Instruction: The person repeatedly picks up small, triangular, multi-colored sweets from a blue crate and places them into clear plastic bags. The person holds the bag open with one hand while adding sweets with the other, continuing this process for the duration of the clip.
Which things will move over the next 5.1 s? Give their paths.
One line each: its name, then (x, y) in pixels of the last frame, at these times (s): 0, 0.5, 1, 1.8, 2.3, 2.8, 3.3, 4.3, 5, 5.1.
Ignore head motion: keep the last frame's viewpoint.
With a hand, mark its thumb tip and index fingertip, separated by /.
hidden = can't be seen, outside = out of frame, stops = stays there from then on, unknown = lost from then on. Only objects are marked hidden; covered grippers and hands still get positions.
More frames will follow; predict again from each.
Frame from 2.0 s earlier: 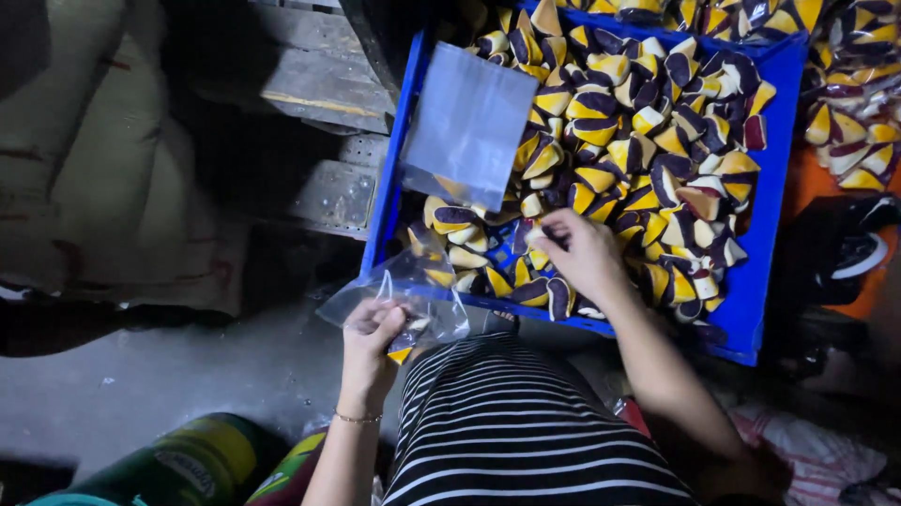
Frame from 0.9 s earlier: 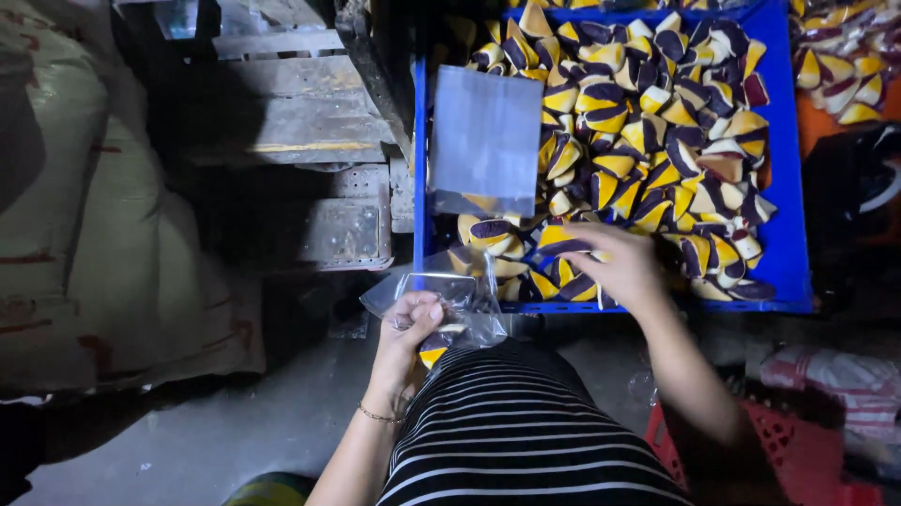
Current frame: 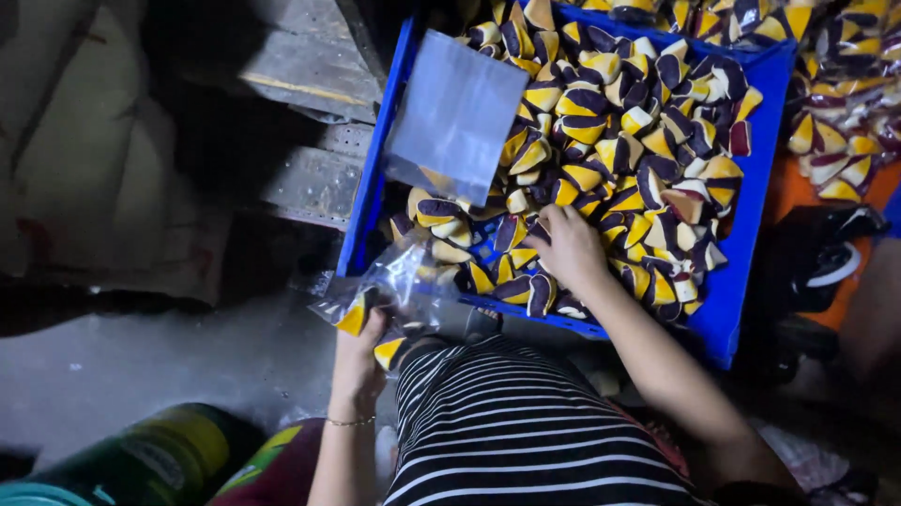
clear plastic bag: (386, 301) (380, 317) (346, 276) (353, 254) (367, 249) (388, 273) (480, 272) (813, 230) (835, 201) hidden
clear plastic bag: hidden hidden hidden hidden hidden hidden hidden (460, 123) (452, 294) (472, 303)
yellow and purple sweets: (390, 349) (391, 363) (354, 337) (348, 304) (351, 312) (385, 336) (495, 312) hidden hidden hidden
yellow and purple sweets: (356, 313) (355, 330) (325, 292) (329, 252) (327, 260) (348, 292) (455, 276) hidden hidden hidden
left hand: (381, 305)/(377, 290) (382, 314)/(379, 299) (360, 287)/(357, 267) (362, 262)/(367, 244) (366, 262)/(365, 243) (385, 287)/(385, 263) (492, 273)/(472, 250) (455, 161)/(455, 137) (448, 275)/(458, 268) (436, 305)/(440, 313)
right hand: (528, 244)/(543, 221) (512, 256)/(518, 232) (516, 274)/(509, 254) (490, 251)/(489, 246) (477, 281)/(490, 265) (477, 273)/(482, 245) (485, 295)/(484, 263) (815, 237)/(818, 227) (477, 240)/(470, 235) (496, 255)/(489, 249)

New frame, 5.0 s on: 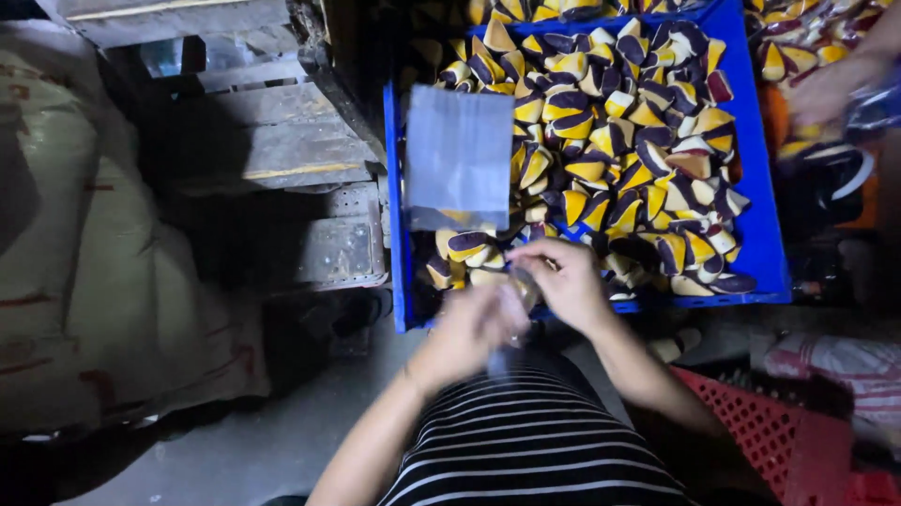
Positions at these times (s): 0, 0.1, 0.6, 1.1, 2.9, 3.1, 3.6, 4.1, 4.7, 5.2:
clear plastic bag: (510, 316) (532, 319) (535, 334) (542, 352) (538, 323) (538, 347) (457, 350) (498, 356) (446, 333) (484, 336)
yellow and purple sweets: hidden hidden hidden hidden (505, 342) (521, 375) (458, 386) (486, 397) (439, 372) (479, 366)
yellow and purple sweets: hidden hidden hidden hidden hidden hidden hidden hidden (513, 264) (453, 324)
left hand: (501, 300)/(508, 291) (501, 332)/(505, 338) (492, 347)/(507, 334) (504, 378)/(525, 357) (530, 299)/(494, 249) (505, 324)/(517, 319) (448, 350)/(447, 355) (475, 363)/(472, 368) (433, 332)/(432, 332) (492, 338)/(480, 310)
right hand: (515, 260)/(508, 257) (537, 267)/(529, 264) (565, 219)/(571, 198) (533, 250)/(514, 246) (519, 359)/(519, 346) (541, 386)/(527, 370) (579, 277)/(563, 267) (578, 224)/(596, 198) (514, 275)/(513, 250) (477, 325)/(467, 311)

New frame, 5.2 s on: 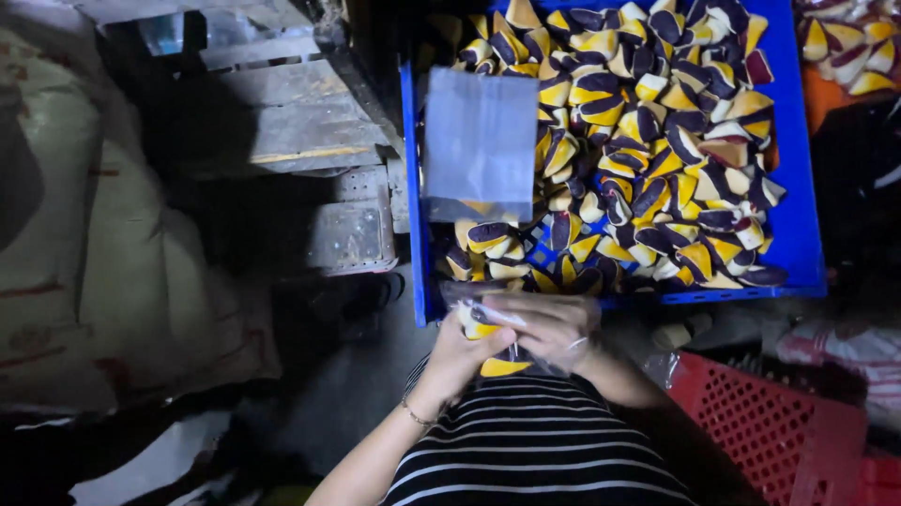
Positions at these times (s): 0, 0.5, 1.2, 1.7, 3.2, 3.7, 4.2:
clear plastic bag: (510, 333) (447, 294) (495, 326) (491, 330) (574, 235) (853, 116) hidden
clear plastic bag: hidden hidden hidden hidden hidden (473, 142) (607, 300)
yellow and purple sweets: (504, 364) (441, 341) (501, 372) (496, 378) (562, 277) hidden hidden
yellow and purple sweets: (477, 320) (402, 300) (454, 346) (449, 348) (517, 234) hidden hidden
yellow and purple sweets: hidden hidden (603, 208) (550, 233) (562, 233) hidden hidden
left hand: (518, 335)/(503, 305) (442, 299)/(428, 284) (484, 344)/(470, 306) (477, 345)/(472, 313) (559, 236)/(542, 211) (476, 169)/(465, 182) (616, 303)/(604, 293)
right hand: (502, 322)/(493, 309) (541, 232)/(578, 217) (613, 225)/(604, 190) (551, 245)/(550, 227) (587, 249)/(616, 206) (869, 103)/(855, 104) (619, 287)/(617, 283)

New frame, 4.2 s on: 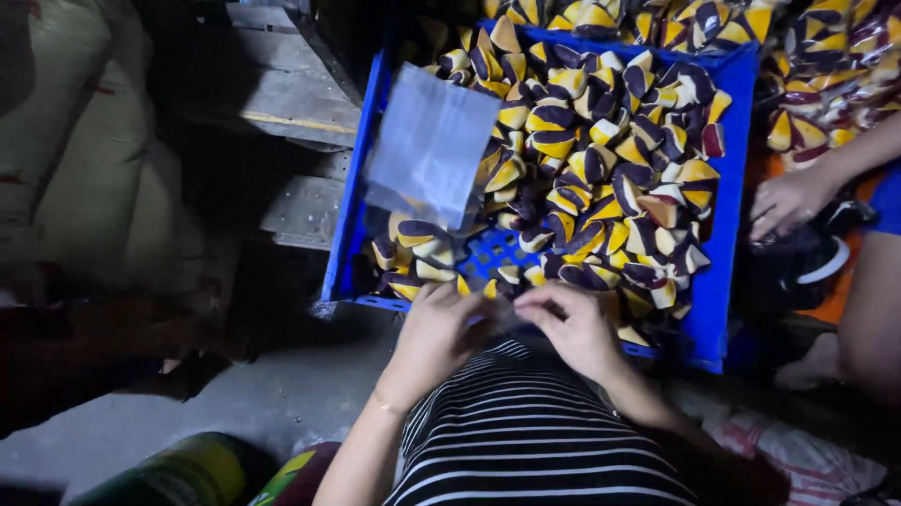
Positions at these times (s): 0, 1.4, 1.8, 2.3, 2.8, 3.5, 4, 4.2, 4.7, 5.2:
clear plastic bag: (496, 320) (436, 324) (471, 308) (508, 351) (420, 303) (408, 323) (363, 278) (378, 290) (409, 303) (412, 325)
yellow and purple sweets: hidden (501, 254) (493, 298) (479, 374) (392, 354) (396, 356) (339, 322) (352, 336) (393, 354) (406, 376)
yellow and purple sweets: hidden hidden hidden hidden (553, 275) (386, 308) (331, 267) (341, 282) (369, 308) (372, 333)
left hand: (502, 325)/(495, 313) (434, 299)/(450, 290) (492, 344)/(512, 327) (504, 342)/(509, 331) (387, 308)/(389, 304) (406, 315)/(403, 293) (364, 286)/(362, 264) (373, 298)/(371, 273) (409, 319)/(397, 288) (401, 337)/(398, 309)
right hand: (512, 312)/(510, 307) (498, 274)/(503, 250) (464, 319)/(463, 288) (498, 377)/(503, 369) (548, 289)/(547, 260) (401, 311)/(402, 292) (528, 262)/(541, 265) (527, 260)/(541, 249) (488, 258)/(483, 239) (535, 243)/(546, 203)

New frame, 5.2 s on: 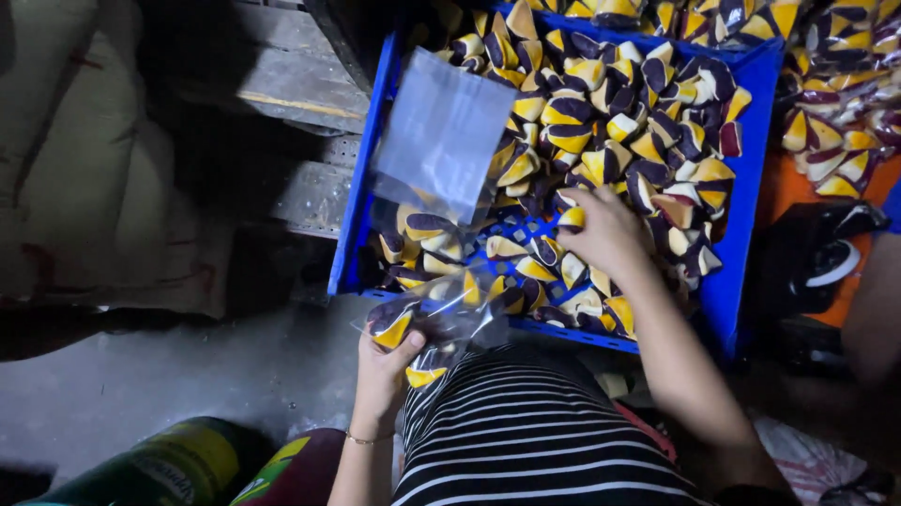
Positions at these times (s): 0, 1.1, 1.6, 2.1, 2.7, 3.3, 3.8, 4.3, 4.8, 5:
clear plastic bag: (434, 320) (405, 281) (471, 252) (855, 202) (823, 225) (823, 225) hidden hidden hidden hidden
clear plastic bag: hidden hidden hidden hidden (512, 326) (464, 356) (395, 324) (412, 327) (467, 315) (502, 303)
yellow and purple sweets: (425, 372) (401, 322) (436, 307) (801, 222) hidden hidden hidden hidden hidden hidden
yellow and purple sweets: (390, 327) (383, 267) (409, 241) (818, 171) hidden hidden hidden hidden hidden hidden
yellow and purple sweets: (570, 218) (430, 285) (455, 262) hidden hidden hidden hidden hidden hidden hidden
yellow and purple sweets: hidden hidden hidden hidden hidden hidden hidden (556, 206) (502, 229) (501, 267)
left hand: (422, 333)/(415, 302) (408, 282)/(401, 256) (437, 256)/(443, 236) (436, 230)/(446, 217) (506, 322)/(513, 300) (431, 361)/(415, 371) (352, 291)/(370, 290) (364, 311)/(403, 307) (444, 299)/(465, 275) (519, 324)/(543, 303)
right hand: (554, 237)/(566, 196) (435, 288)/(453, 263) (500, 305)/(565, 289) outside (518, 322)/(521, 289) (492, 336)/(523, 343) (554, 268)/(570, 254) (546, 217)/(563, 199) (501, 249)/(499, 227) (501, 317)/(500, 299)

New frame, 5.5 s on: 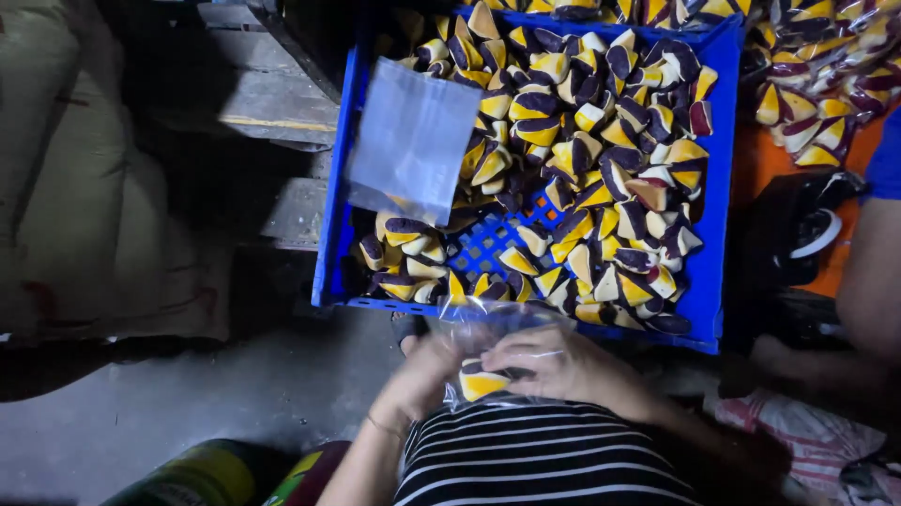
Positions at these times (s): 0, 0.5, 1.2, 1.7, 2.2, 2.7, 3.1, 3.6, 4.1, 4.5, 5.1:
clear plastic bag: (504, 351) (360, 310) (332, 294) (352, 283) (472, 323) (381, 314) (383, 312) (346, 290) (388, 288) (430, 268) (799, 169)
yellow and purple sweets: (481, 381) (349, 352) (311, 332) (332, 325) (466, 360) (377, 365) (369, 360) (321, 336) (386, 331) (432, 316) (763, 219)
yellow and purple sweets: hidden hidden (531, 222) (485, 222) (448, 304) (338, 327) (338, 315) (302, 281) (366, 276) (401, 257) (752, 154)
yellow and purple sweets: hidden hidden hidden hidden hidden hidden (505, 183) (476, 241) (420, 289) (432, 264) (786, 173)
left hand: (450, 308)/(483, 332) (349, 306)/(350, 308) (325, 291)/(323, 291) (343, 279)/(344, 278) (485, 320)/(479, 299) (363, 332)/(369, 301) (363, 324)/(371, 298) (331, 289)/(337, 277) (396, 294)/(398, 271) (437, 258)/(435, 241) (423, 192)/(414, 170)
right hand: (497, 389)/(492, 375) (508, 241)/(513, 218) (542, 230)/(533, 222) (484, 248)/(486, 230) (467, 300)/(458, 288) (499, 233)/(497, 228) (506, 191)/(498, 157) (480, 261)/(472, 234) (403, 299)/(419, 245) (439, 306)/(436, 273) (877, 176)/(881, 147)

